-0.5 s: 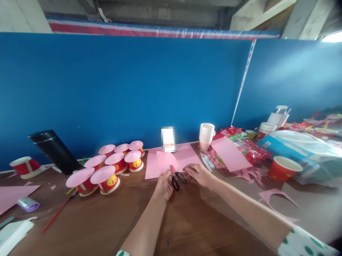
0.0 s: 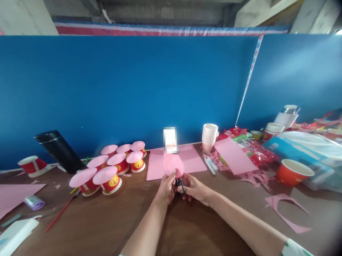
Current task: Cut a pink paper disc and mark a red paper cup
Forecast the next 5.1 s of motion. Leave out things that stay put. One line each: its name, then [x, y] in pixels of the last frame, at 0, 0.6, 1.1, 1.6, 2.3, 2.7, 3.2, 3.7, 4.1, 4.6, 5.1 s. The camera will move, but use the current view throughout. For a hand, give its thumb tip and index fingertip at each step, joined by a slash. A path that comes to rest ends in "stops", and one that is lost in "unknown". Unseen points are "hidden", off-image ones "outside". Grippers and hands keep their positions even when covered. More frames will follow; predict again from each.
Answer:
black-handled scissors: [178, 183] [189, 167] [186, 168] [187, 170] [187, 168] [187, 168] stops
left hand: [177, 171]/[181, 172] [176, 170]/[176, 171] [176, 169]/[175, 170] [176, 170]/[174, 170] [175, 170]/[173, 170] [175, 169]/[173, 170] [174, 169]/[173, 170] [175, 169]/[174, 170] [175, 170]/[174, 170] [177, 170]/[176, 171] [174, 168]/[173, 170]
right hand: [178, 187]/[177, 181] [186, 176]/[185, 165] [185, 175]/[184, 166] [185, 175]/[184, 169] [184, 174]/[184, 168] [185, 173]/[184, 168] [185, 172]/[184, 167] [186, 172]/[184, 167] [186, 173]/[185, 168] stops

